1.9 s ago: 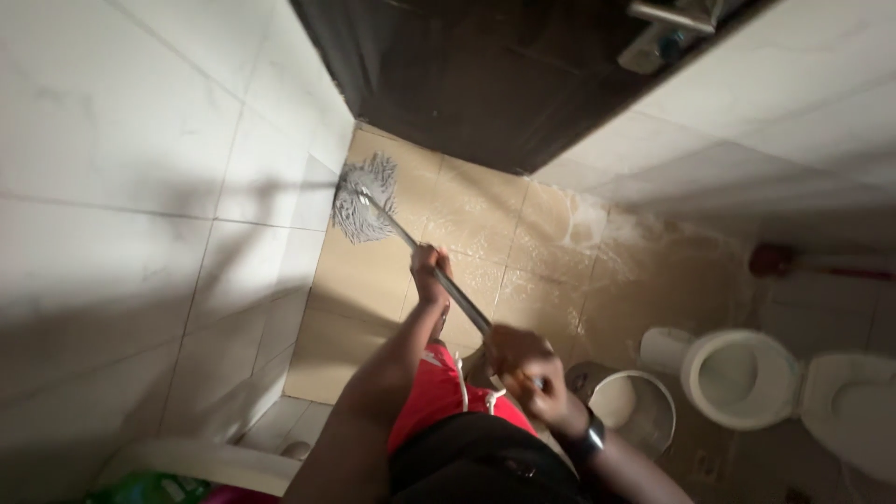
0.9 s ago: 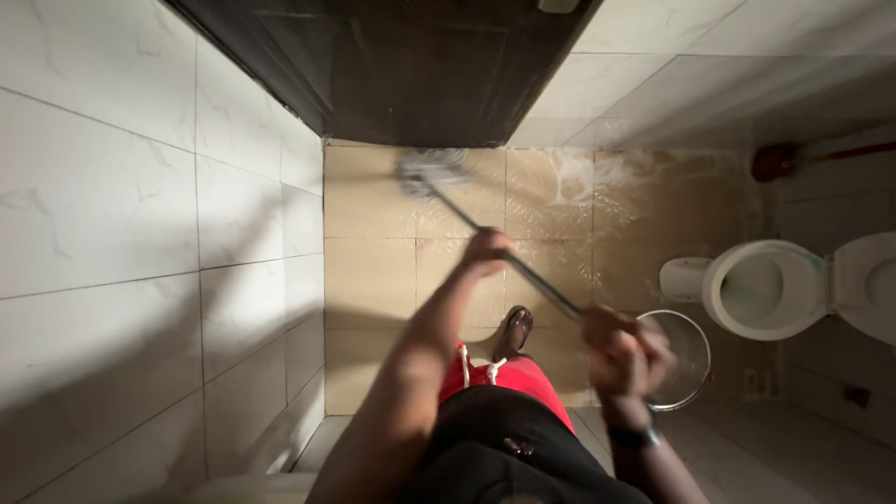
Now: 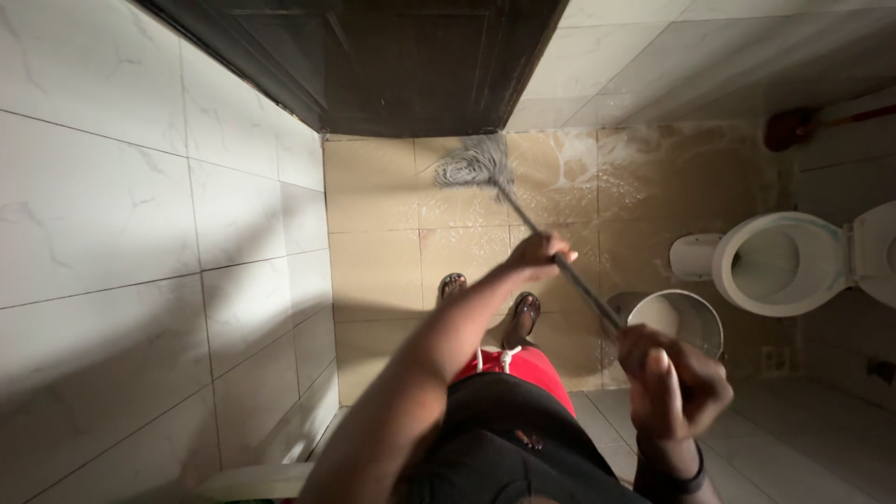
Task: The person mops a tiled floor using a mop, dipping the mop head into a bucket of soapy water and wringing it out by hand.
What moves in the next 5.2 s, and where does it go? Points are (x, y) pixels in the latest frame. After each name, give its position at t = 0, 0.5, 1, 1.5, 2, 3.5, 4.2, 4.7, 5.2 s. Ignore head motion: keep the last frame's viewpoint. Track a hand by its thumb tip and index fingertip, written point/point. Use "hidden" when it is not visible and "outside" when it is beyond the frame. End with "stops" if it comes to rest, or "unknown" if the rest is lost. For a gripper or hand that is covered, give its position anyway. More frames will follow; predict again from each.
grey string mop with metal handle: (529, 223) (448, 221) (468, 228) (505, 238) (449, 257) (574, 259) (422, 229) (556, 225) (400, 200)
left hand: (571, 257)/(554, 260) (496, 239)/(476, 246) (514, 251)/(502, 250) (542, 265)/(538, 267) (473, 257)/(471, 259) (596, 289)/(584, 290) (435, 232)/(431, 234) (569, 263)/(552, 260) (433, 221)/(421, 224)
right hand: (663, 359)/(644, 379) (655, 421)/(643, 413) (622, 371)/(604, 376) (739, 369)/(707, 369) (598, 371)/(596, 376) (736, 445)/(718, 444) (540, 346)/(558, 356) (626, 397)/(634, 397) (518, 299)/(533, 312)

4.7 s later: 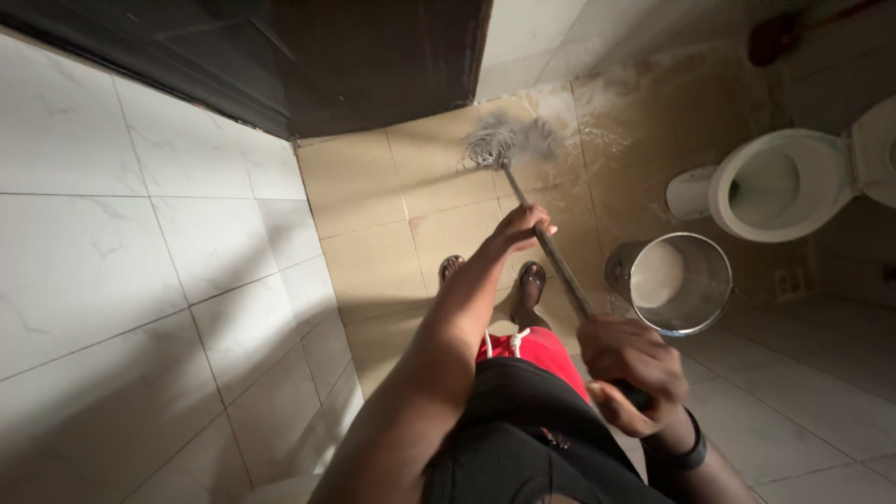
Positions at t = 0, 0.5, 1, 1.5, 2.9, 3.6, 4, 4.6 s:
grey string mop with metal handle: (521, 199) (358, 203) (491, 206) (449, 247) (378, 195) (502, 239) (503, 171) (506, 318)
left hand: (552, 229)/(535, 230) (407, 214)/(395, 219) (534, 232)/(528, 234) (514, 255)/(488, 269) (419, 205)/(413, 207) (545, 264)/(537, 267) (530, 186)/(521, 194) (536, 288)/(535, 302)
right hand: (592, 381)/(603, 378) (481, 290)/(500, 299) (632, 359)/(625, 350) (859, 466)/(810, 430) (510, 284)/(519, 287) (772, 343)/(748, 364) (705, 294)/(690, 305) (766, 362)/(755, 359)

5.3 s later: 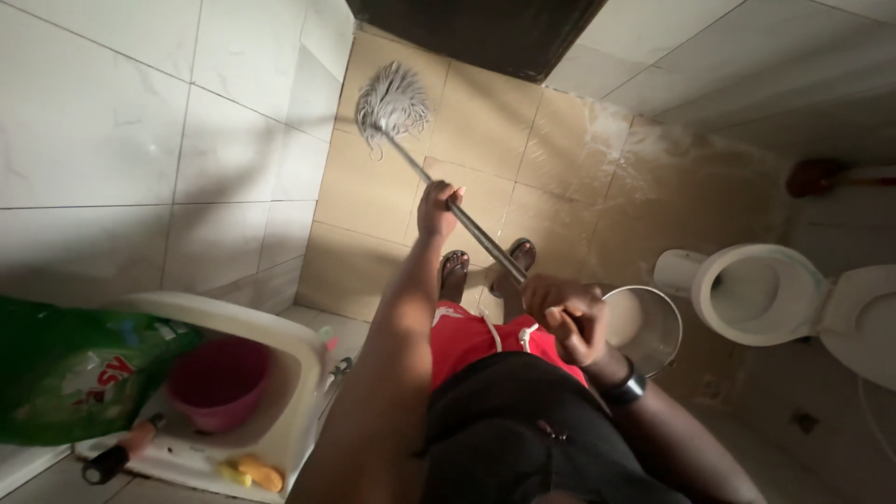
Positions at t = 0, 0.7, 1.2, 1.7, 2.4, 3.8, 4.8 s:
grey string mop with metal handle: (424, 176) (406, 185) (505, 228) (554, 174) (535, 178) (532, 160) (566, 183)
left hand: (462, 193)/(451, 200) (438, 197)/(433, 208) (551, 248)/(543, 255) (567, 214)/(556, 215) (555, 224)/(541, 223) (553, 193)/(537, 198) (574, 220)/(562, 219)
right hand: (555, 313)/(553, 323) (530, 310)/(539, 320) (728, 373)/(721, 386) (630, 336)/(625, 348) (607, 414)/(610, 413) (633, 334)/(617, 323) (618, 374)/(605, 360)

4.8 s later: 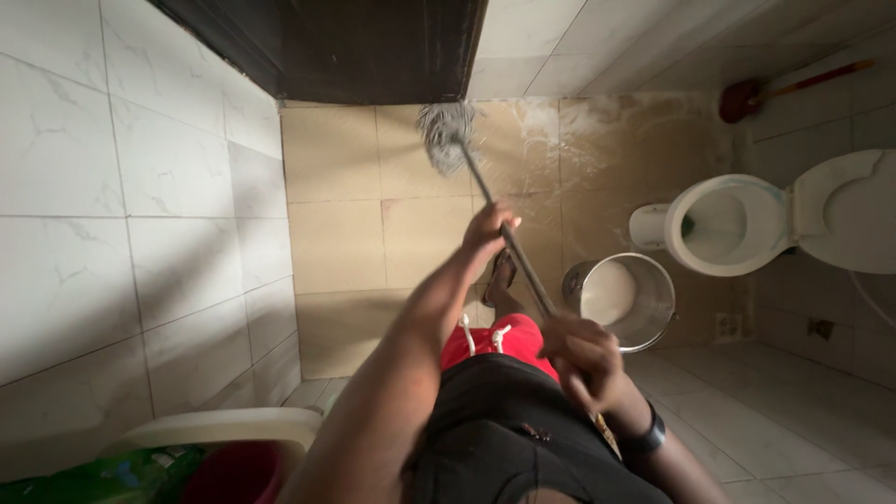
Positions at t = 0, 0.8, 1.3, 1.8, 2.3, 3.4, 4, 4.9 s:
grey string mop with metal handle: (487, 197) (386, 213) (491, 179) (488, 255) (462, 185) (498, 192) (429, 79) (490, 169)
left hand: (517, 223)/(507, 224) (427, 230)/(417, 227) (532, 205)/(524, 198) (542, 268)/(529, 280) (497, 197)/(487, 202) (478, 204)/(481, 211) (467, 66)/(466, 70) (484, 144)/(483, 149)
right hand: (571, 365)/(555, 355) (500, 335)/(485, 337) (609, 317)/(598, 317) (686, 375)/(667, 377) (574, 306)/(569, 310) (578, 107)/(570, 111) outside outside

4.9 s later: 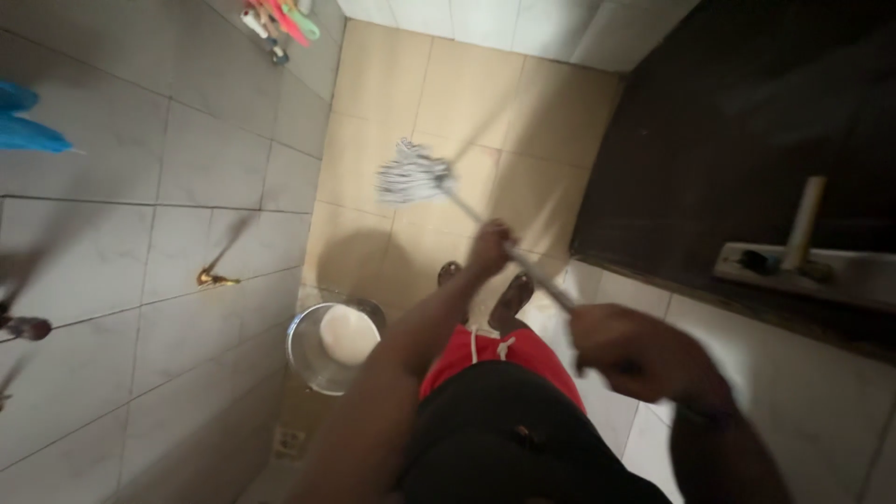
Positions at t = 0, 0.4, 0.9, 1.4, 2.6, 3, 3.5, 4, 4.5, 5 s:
grey string mop with metal handle: (477, 218) (530, 238) (371, 224) (461, 222) (429, 179) (461, 210) (330, 208) (468, 201) (405, 207) (359, 189)
left hand: (512, 241)/(508, 239) (565, 275)/(569, 268) (425, 235)/(418, 233) (507, 237)/(515, 236) (485, 193)/(489, 205) (540, 237)/(542, 224) (400, 218)/(394, 221) (535, 231)/(536, 224) (484, 224)/(480, 223) (426, 191)/(406, 176)
right hand: (596, 372)/(585, 372) (601, 399)/(590, 382) (470, 341)/(473, 335) (575, 350)/(560, 334) (501, 288)/(493, 286) (593, 280)/(581, 268) (422, 279)/(424, 285) (462, 307)/(453, 302) (491, 296)/(492, 289) (461, 214)/(457, 202)

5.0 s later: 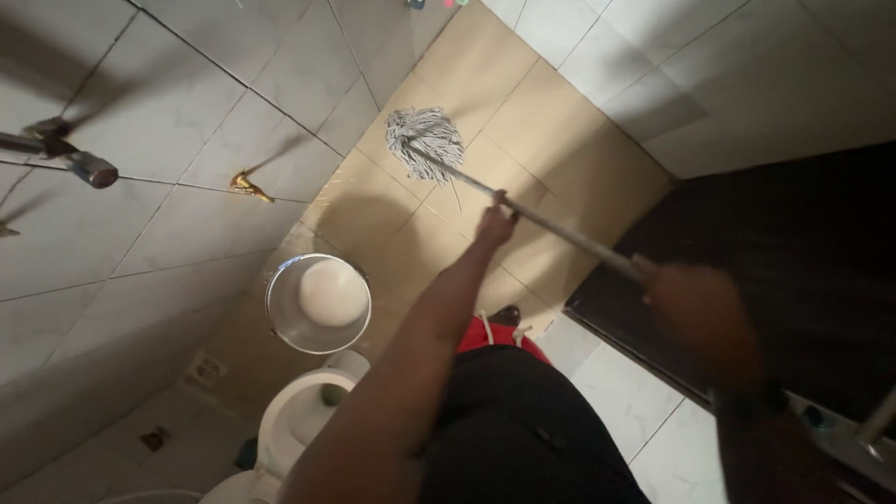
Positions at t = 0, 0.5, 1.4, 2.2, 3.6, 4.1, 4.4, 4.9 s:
grey string mop with metal handle: (483, 189) (468, 190) (443, 176) (333, 264) (324, 292) (323, 299) stops
left hand: (519, 213)/(503, 189) (506, 227)/(507, 206) (477, 178)/(475, 181) (353, 249)/(366, 246) (330, 281)/(335, 279) (325, 290)/(329, 285) (330, 283)/(335, 295) (335, 289)/(336, 287)
right hand: (637, 281)/(629, 266) (509, 227)/(504, 215) (568, 234)/(554, 205) (432, 249)/(438, 239) (331, 286)/(333, 283) (326, 292)/(325, 292) (337, 281)/(332, 284) (325, 301)/(324, 301)

